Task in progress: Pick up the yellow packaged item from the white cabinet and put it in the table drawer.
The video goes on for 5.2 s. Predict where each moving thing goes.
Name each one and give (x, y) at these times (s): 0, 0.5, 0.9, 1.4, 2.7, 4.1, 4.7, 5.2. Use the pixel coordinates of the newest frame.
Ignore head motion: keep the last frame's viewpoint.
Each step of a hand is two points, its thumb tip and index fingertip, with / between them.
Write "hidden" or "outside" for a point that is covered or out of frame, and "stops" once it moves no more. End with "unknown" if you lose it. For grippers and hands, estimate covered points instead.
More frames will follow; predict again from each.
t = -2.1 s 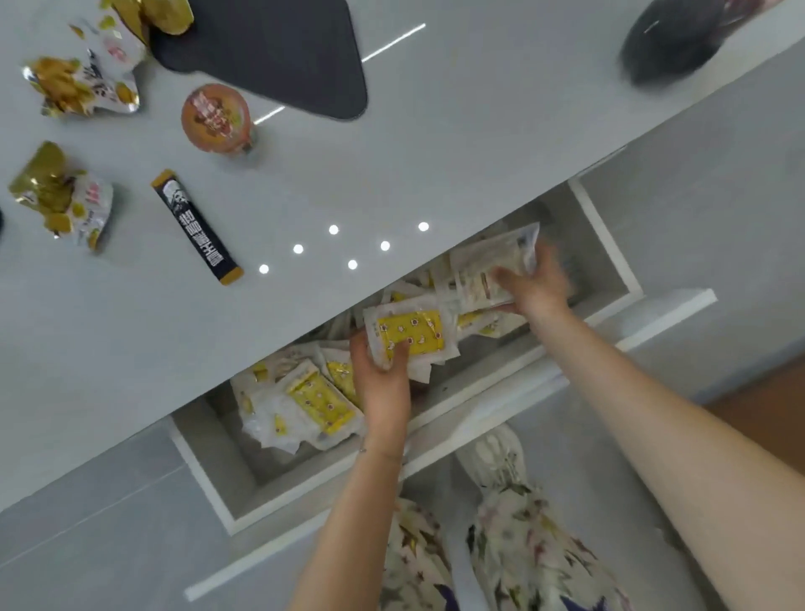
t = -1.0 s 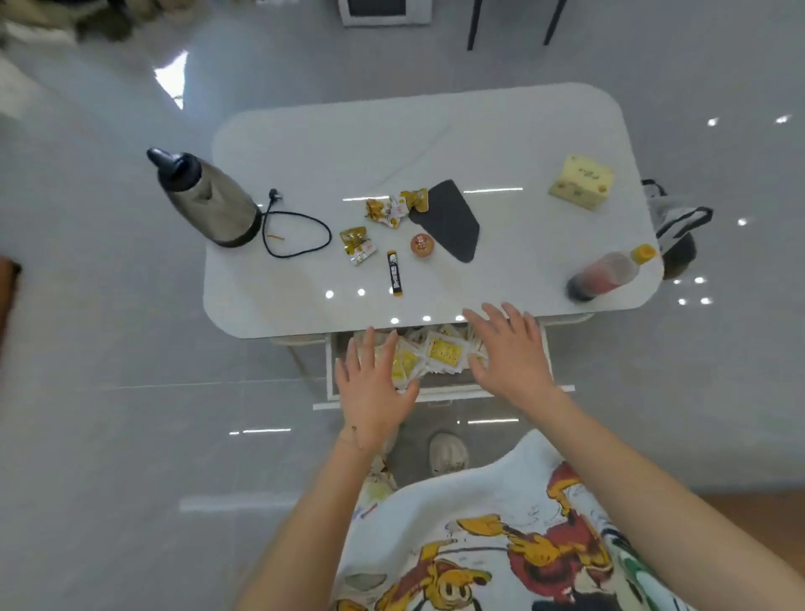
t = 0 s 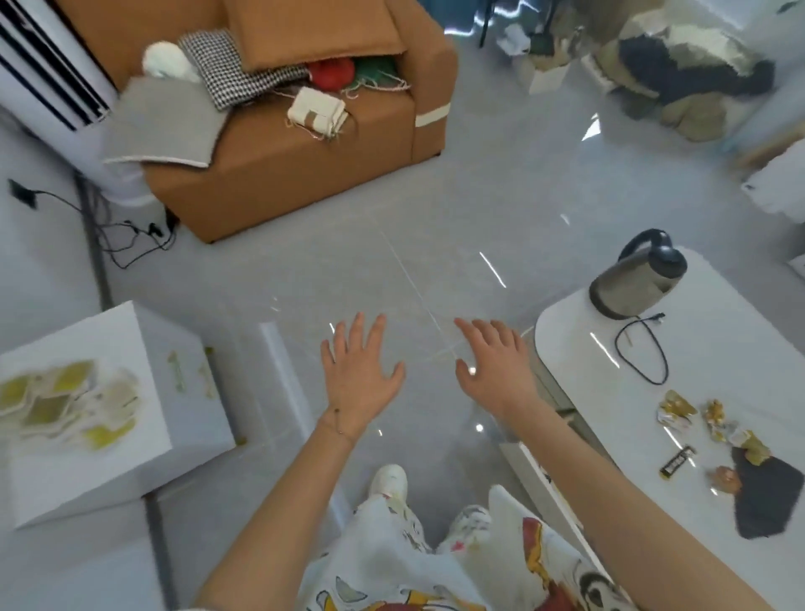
bunch of yellow snack packets: (48, 409) (48, 409) (48, 409) (48, 409) (48, 409) (30, 436) (28, 472) (43, 468)
bunch of yellow snack packets: (73, 377) (73, 377) (73, 377) (73, 377) (73, 388) (70, 356) (57, 365) (77, 383)
left hand: (400, 361)/(379, 314) (220, 318)/(182, 295) (76, 345)/(31, 351) outside (39, 418)/(29, 439) (15, 449)/(21, 450) (13, 484)/(16, 491) (33, 478)/(26, 489)
right hand: (459, 362)/(460, 321) (264, 294)/(249, 259) (133, 285)/(99, 265) (26, 353)/outside (73, 391)/(38, 383) (54, 359)/(49, 354) (39, 367)/(31, 364) (56, 387)/(55, 382)

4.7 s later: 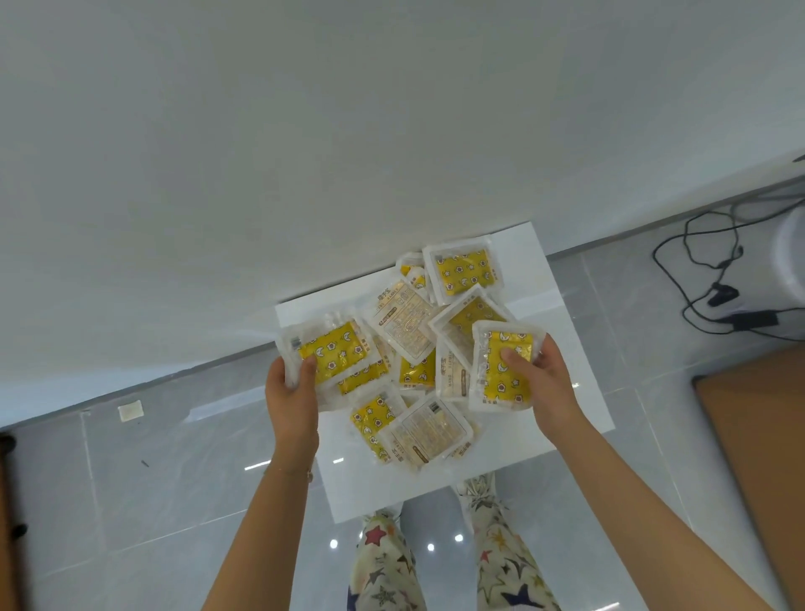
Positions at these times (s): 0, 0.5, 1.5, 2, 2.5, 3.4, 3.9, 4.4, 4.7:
bunch of yellow snack packets: (332, 353) (326, 390) (326, 430) outside outside hidden hidden hidden hidden
bunch of yellow snack packets: (503, 364) (466, 387) (515, 401) (461, 517) outside hidden hidden hidden outside
left hand: (310, 356)/(305, 348) (308, 394)/(294, 387) (297, 462)/(286, 432) outside unknown
right hand: (501, 353)/(510, 333) (461, 375)/(472, 357) (508, 392)/(512, 357) (433, 502)/(443, 417) outside unknown

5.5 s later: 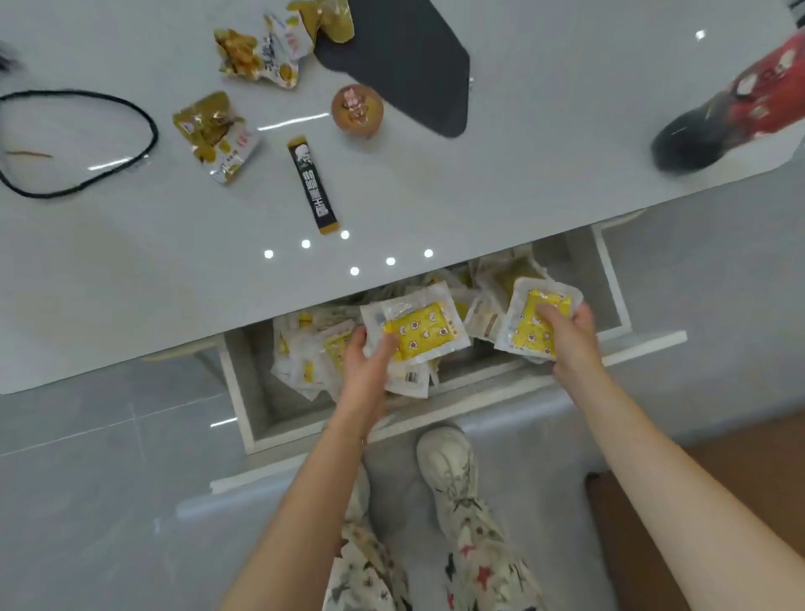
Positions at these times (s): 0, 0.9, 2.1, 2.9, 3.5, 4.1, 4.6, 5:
bunch of yellow snack packets: (418, 329) (410, 348) stops
bunch of yellow snack packets: (536, 319) (502, 320) stops
left hand: (395, 334)/(381, 323) (356, 411)/(316, 338) unknown
right hand: (536, 306)/(551, 294) (488, 355)/(483, 258) unknown

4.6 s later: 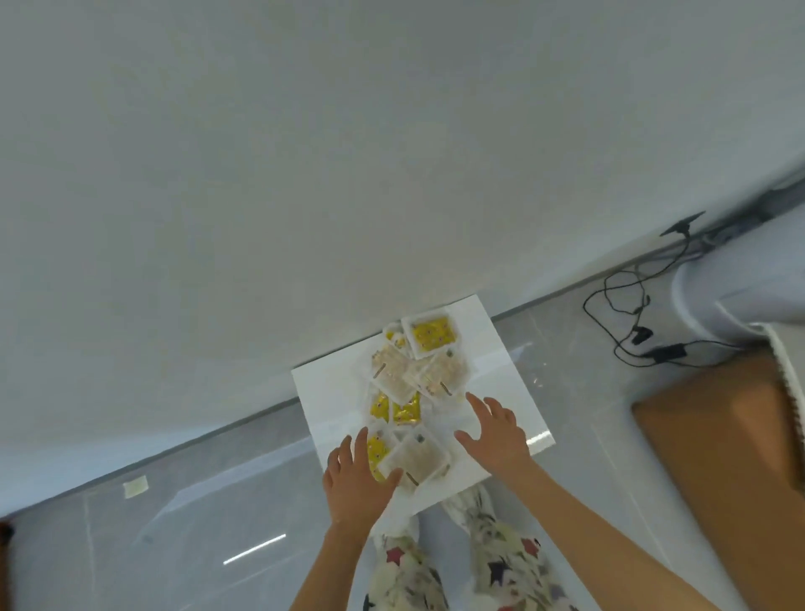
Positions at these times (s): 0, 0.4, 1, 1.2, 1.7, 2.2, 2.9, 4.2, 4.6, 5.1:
bunch of snack packets with white printed backs: (416, 459) (421, 451) (392, 459) (385, 465) (384, 453) (375, 445) (306, 508) outside hidden hidden
bunch of yellow snack packets: (431, 333) (430, 332) (446, 366) (460, 394) (467, 406) (469, 396) (407, 399) outside outside hidden
left hand: (401, 462)/(359, 423) (424, 450)/(371, 410) (391, 451)/(362, 442) (383, 454)/(362, 451) (377, 447)/(366, 438) (369, 441)/(352, 434) (291, 520)/(248, 522) unknown
right hand: (455, 429)/(470, 390) (430, 335)/(451, 319) (447, 379)/(462, 332) (466, 405)/(462, 349) (473, 418)/(481, 379) (476, 409)/(465, 391) (411, 418)/(406, 367) outside outside unknown

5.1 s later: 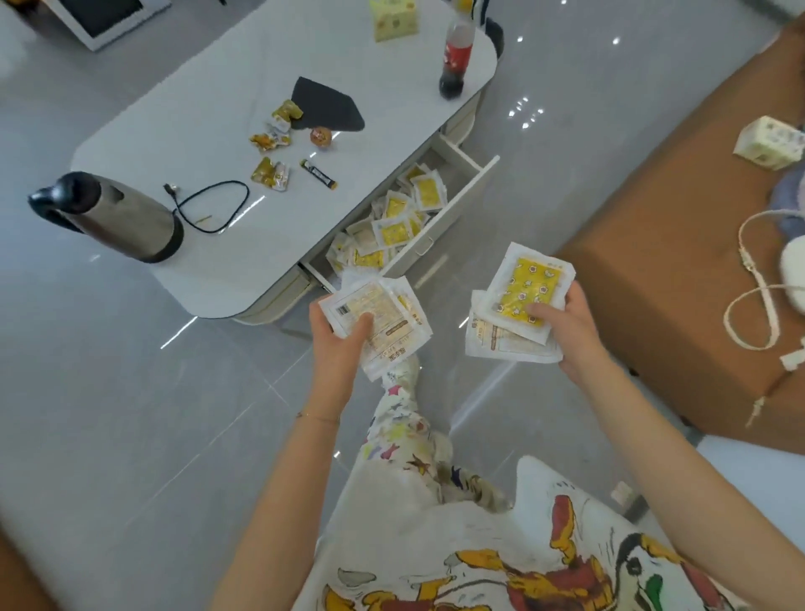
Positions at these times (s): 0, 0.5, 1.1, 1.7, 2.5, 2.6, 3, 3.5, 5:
bunch of snack packets with white printed backs: (377, 324) (334, 227) (352, 243) (360, 257) stops
bunch of yellow snack packets: (526, 296) (458, 172) (411, 175) (411, 203) hidden hidden hidden hidden hidden
left hand: (368, 317)/(345, 302) (321, 217)/(299, 209) (342, 237)/(329, 242) (356, 255)/(336, 258) (345, 177)/(310, 172) (340, 184)/(303, 178) (299, 254)/(247, 257) (224, 556)/(176, 594) outside
right hand: (523, 307)/(538, 276) (457, 179)/(470, 156) (413, 180)/(417, 168) (412, 208)/(422, 191) (371, 150)/(340, 119) (365, 153)/(331, 121) (318, 217)/(269, 201) (222, 498)/(149, 525) outside

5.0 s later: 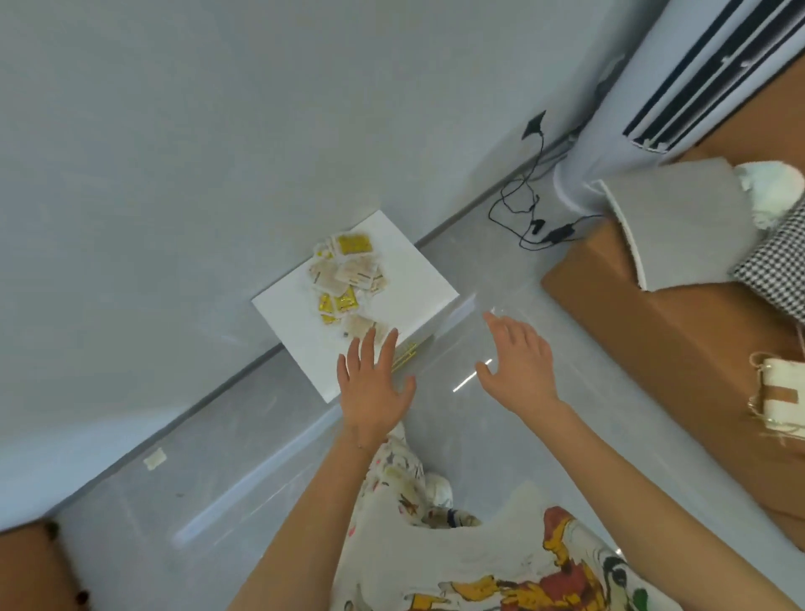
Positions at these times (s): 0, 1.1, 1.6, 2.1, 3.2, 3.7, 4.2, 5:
bunch of snack packets with white printed backs: (327, 276) (321, 267) (320, 266) (307, 267) (271, 305) (184, 531) outside outside
bunch of yellow snack packets: (353, 243) (350, 243) (351, 256) (357, 243) (317, 253) (226, 399) outside outside
left hand: (411, 370)/(391, 328) (324, 278)/(304, 284) (326, 283)/(315, 278) (298, 285)/(296, 282) (280, 326)/(245, 334) (211, 534)/(177, 563) outside outside
right hand: (480, 359)/(493, 310) (352, 239)/(366, 226) (350, 264)/(358, 234) (360, 249)/(368, 226) (321, 255)/(312, 230) (235, 401)/(215, 374) outside outside

